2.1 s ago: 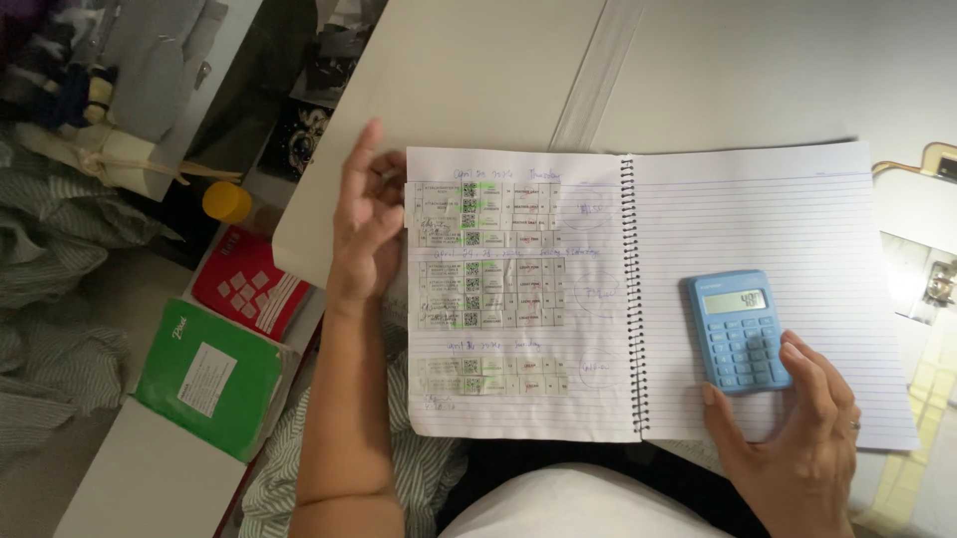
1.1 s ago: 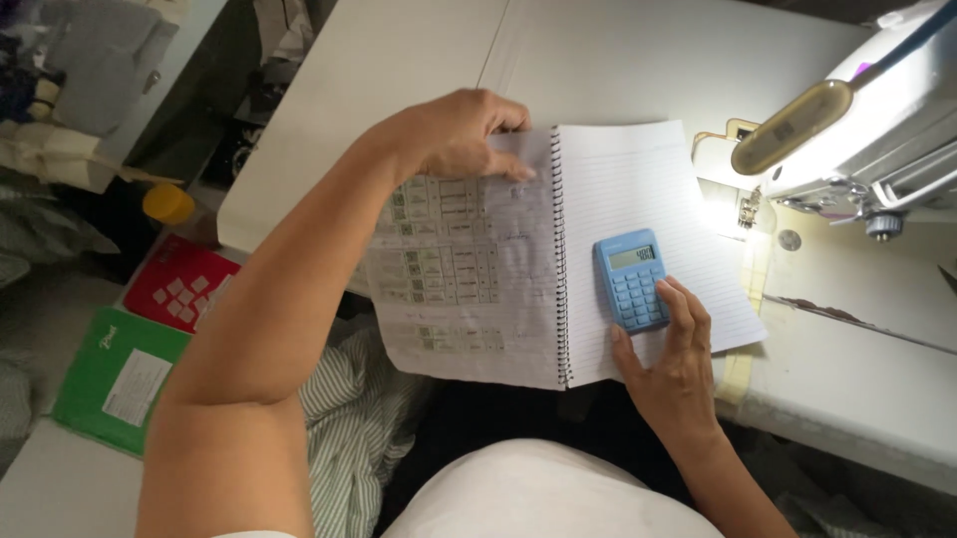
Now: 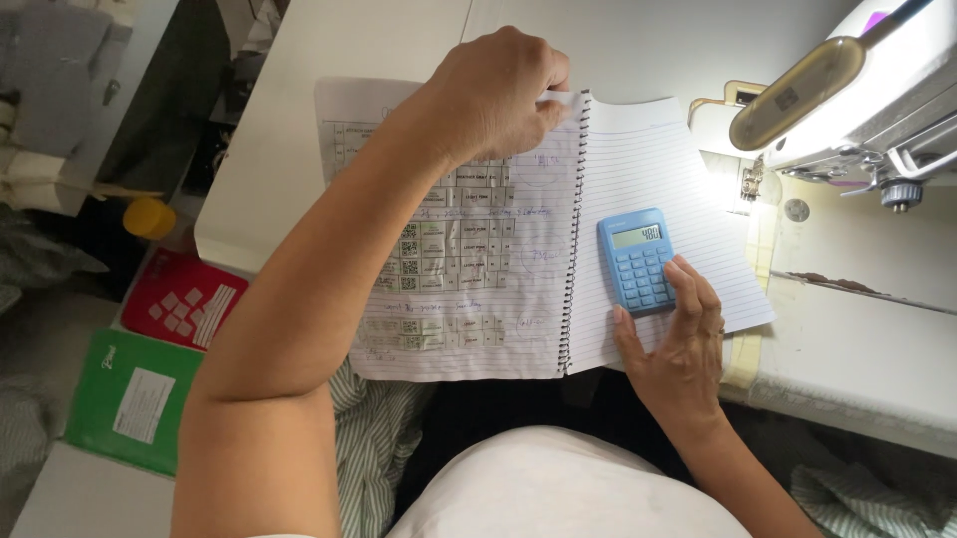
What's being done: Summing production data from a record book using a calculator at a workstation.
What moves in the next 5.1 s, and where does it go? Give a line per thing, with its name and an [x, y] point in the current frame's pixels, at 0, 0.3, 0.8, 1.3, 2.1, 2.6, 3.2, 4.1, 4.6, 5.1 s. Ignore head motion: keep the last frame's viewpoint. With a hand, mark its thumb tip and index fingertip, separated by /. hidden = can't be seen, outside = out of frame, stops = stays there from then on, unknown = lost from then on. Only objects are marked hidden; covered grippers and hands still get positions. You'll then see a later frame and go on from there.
open spiral record notebook: [573, 235] [575, 234] [588, 244] [648, 249] [665, 248] [572, 236] [536, 245] stops
light blue calculator: [640, 262] [641, 263] [682, 259] [703, 254] [706, 255] [683, 254] [653, 272] stops
left hand: [557, 112]/[543, 110] [560, 110]/[551, 103] [580, 118]/[575, 105] [660, 119]/[651, 109] [679, 123]/[663, 116] [542, 120]/[537, 109] [538, 306]/[511, 215] [547, 307]/[506, 212] [531, 311]/[500, 240] [530, 306]/[505, 231]
right hand: [621, 310]/[672, 268] [623, 312]/[674, 271] [663, 308]/[725, 262] [684, 305]/[742, 265] [682, 307]/[739, 268] [659, 311]/[732, 262] [642, 336]/[706, 278] [656, 353]/[708, 305] [701, 340]/[729, 309] [708, 326]/[731, 305]

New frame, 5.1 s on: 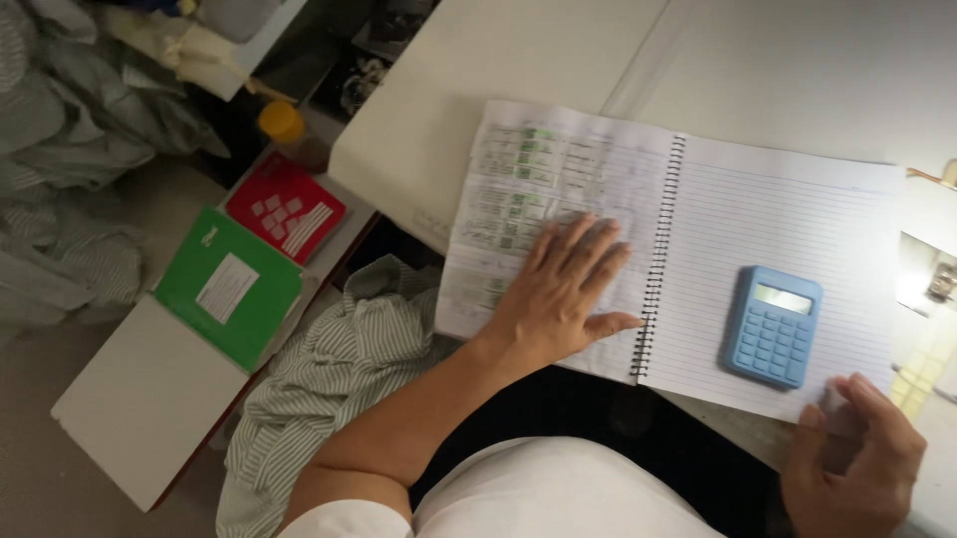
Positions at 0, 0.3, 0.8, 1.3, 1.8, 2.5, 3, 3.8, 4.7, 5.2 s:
left hand: [635, 325]/[626, 245] [638, 328]/[624, 249] [639, 324]/[626, 249] [640, 327]/[632, 251] [641, 334]/[636, 257] [637, 338]/[629, 262] stops
right hand: [821, 401]/[859, 387] [832, 409]/[862, 395] [819, 418]/[850, 398] [819, 419]/[850, 393] [713, 384]/[844, 349] [736, 393]/[849, 370] [740, 394]/[844, 378] stops

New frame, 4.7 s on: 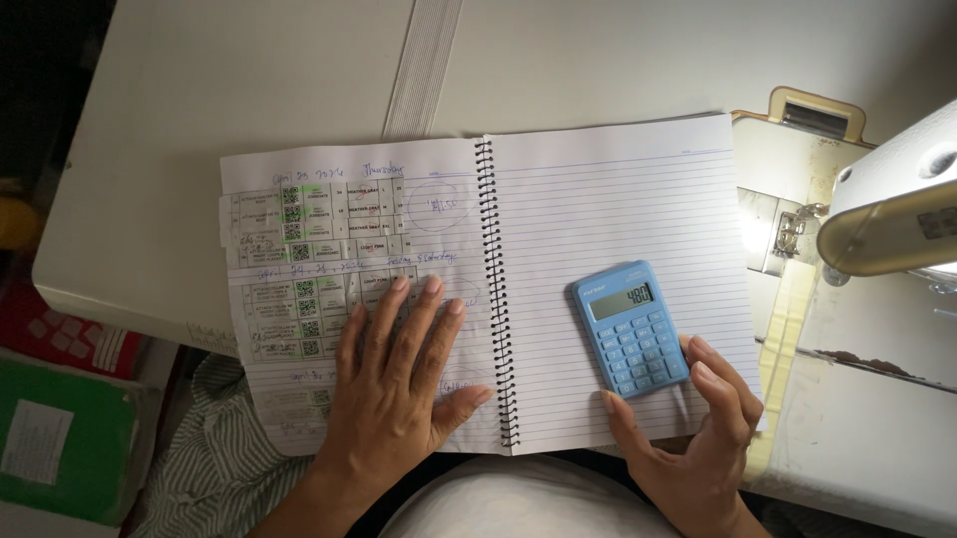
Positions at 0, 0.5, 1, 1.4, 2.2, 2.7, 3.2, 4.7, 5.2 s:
light blue calculator: [631, 329] [625, 330] [623, 331] [624, 334] [617, 361] stops
left hand: [488, 392]/[457, 307] [486, 392]/[457, 307] [486, 396]/[454, 312] [487, 398]/[453, 312] [485, 398]/[452, 312] outside outside [468, 301]/[493, 260] [466, 348]/[494, 321]
right hand: [617, 393]/[702, 375] [612, 393]/[698, 369] [613, 388]/[693, 363] [612, 390]/[696, 364] [607, 391]/[695, 365] [622, 399]/[696, 362] [617, 382]/[686, 358] [616, 391]/[708, 361] [619, 415]/[680, 396]

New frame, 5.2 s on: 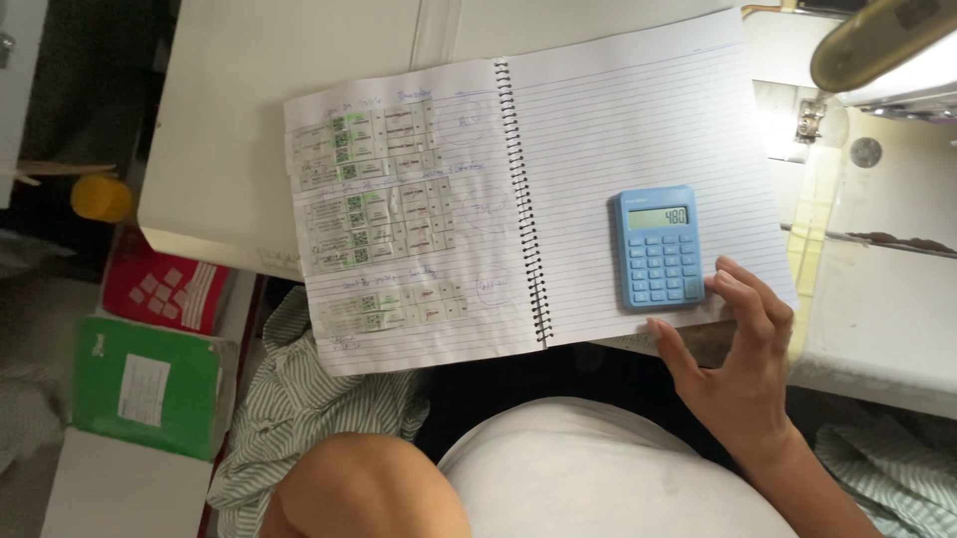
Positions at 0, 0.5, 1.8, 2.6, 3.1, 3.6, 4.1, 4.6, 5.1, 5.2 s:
left hand: [509, 253]/[535, 227] [530, 300]/[556, 282] [681, 528]/[746, 511] [524, 239]/[487, 173] [524, 238]/[488, 170] [528, 241]/[489, 172] [524, 250]/[484, 173] [475, 198]/[421, 84] [555, 289]/[513, 212] [552, 282]/[514, 213]
right hand: [661, 319]/[720, 282] [664, 327]/[720, 289] [705, 315]/[743, 285] [697, 312]/[737, 284] [702, 322]/[737, 289] [707, 328]/[730, 286] [703, 330]/[724, 285] [663, 340]/[731, 267] [736, 309]/[732, 278] [747, 307]/[737, 281]

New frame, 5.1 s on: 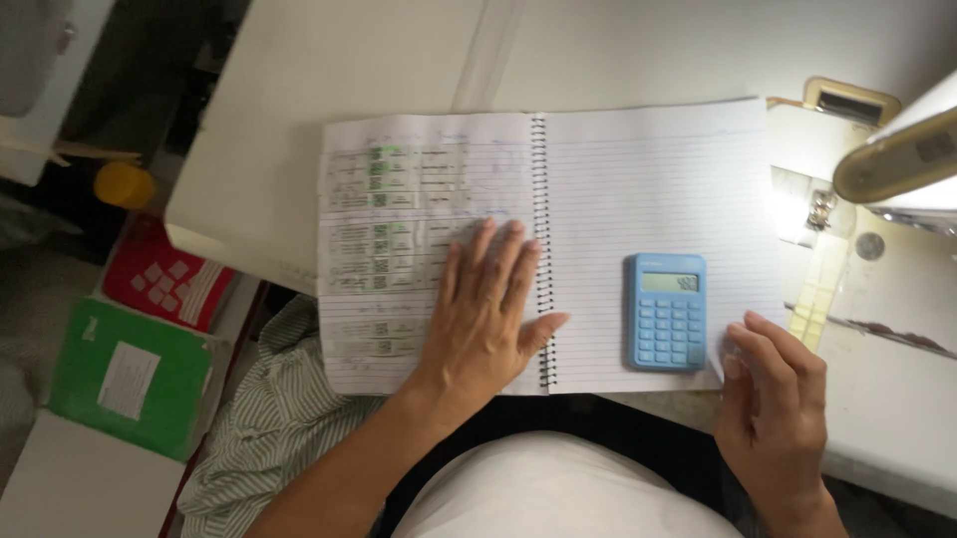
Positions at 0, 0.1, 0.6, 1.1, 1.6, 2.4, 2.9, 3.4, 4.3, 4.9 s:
left hand: [568, 321]/[536, 241] [566, 313]/[537, 242] [565, 311]/[539, 243] [568, 308]/[542, 241] [568, 309]/[542, 242] [567, 311]/[541, 243] [567, 309]/[541, 241] [567, 311]/[542, 242] [566, 322]/[532, 238] [537, 419]/[531, 388]
right hand: [741, 361]/[741, 331] [752, 360]/[746, 335] [750, 367]/[729, 341] [722, 374]/[671, 362] [747, 383]/[697, 374] [757, 384]/[704, 372] [732, 379]/[687, 369] [720, 375]/[675, 363] [755, 370]/[722, 350] [753, 387]/[721, 374]

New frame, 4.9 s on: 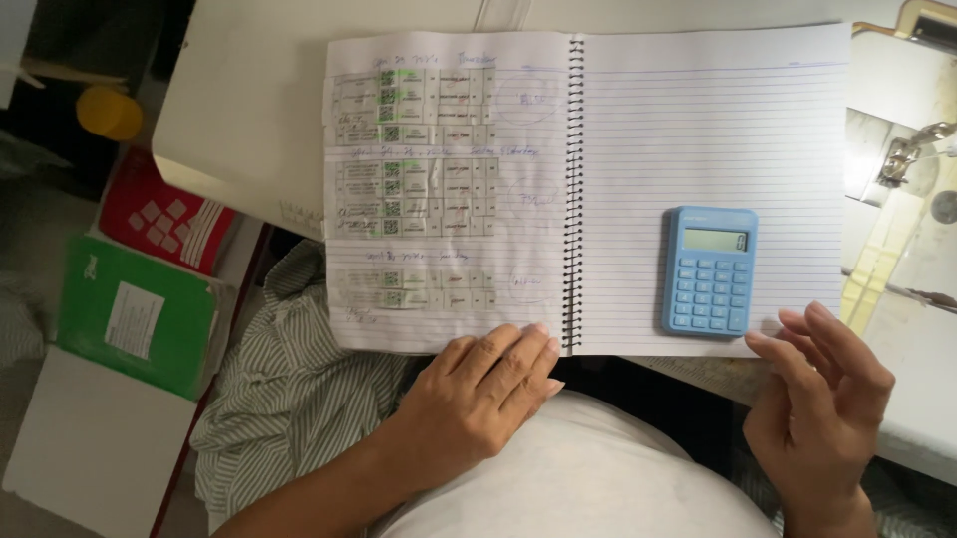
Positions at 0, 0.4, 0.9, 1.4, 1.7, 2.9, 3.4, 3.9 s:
left hand: [562, 382]/[556, 349] [545, 355]/[550, 316] [512, 336]/[551, 317] [519, 334]/[555, 317] [512, 332]/[555, 317] [518, 332]/[554, 313] [519, 339]/[554, 318] [545, 365]/[549, 302]
right hand: [792, 355]/[759, 340] [793, 358]/[753, 336] [785, 347]/[747, 316] [792, 335]/[737, 301] [762, 335]/[714, 314] [812, 350]/[768, 323] [802, 352]/[758, 325] [802, 351]/[808, 329]

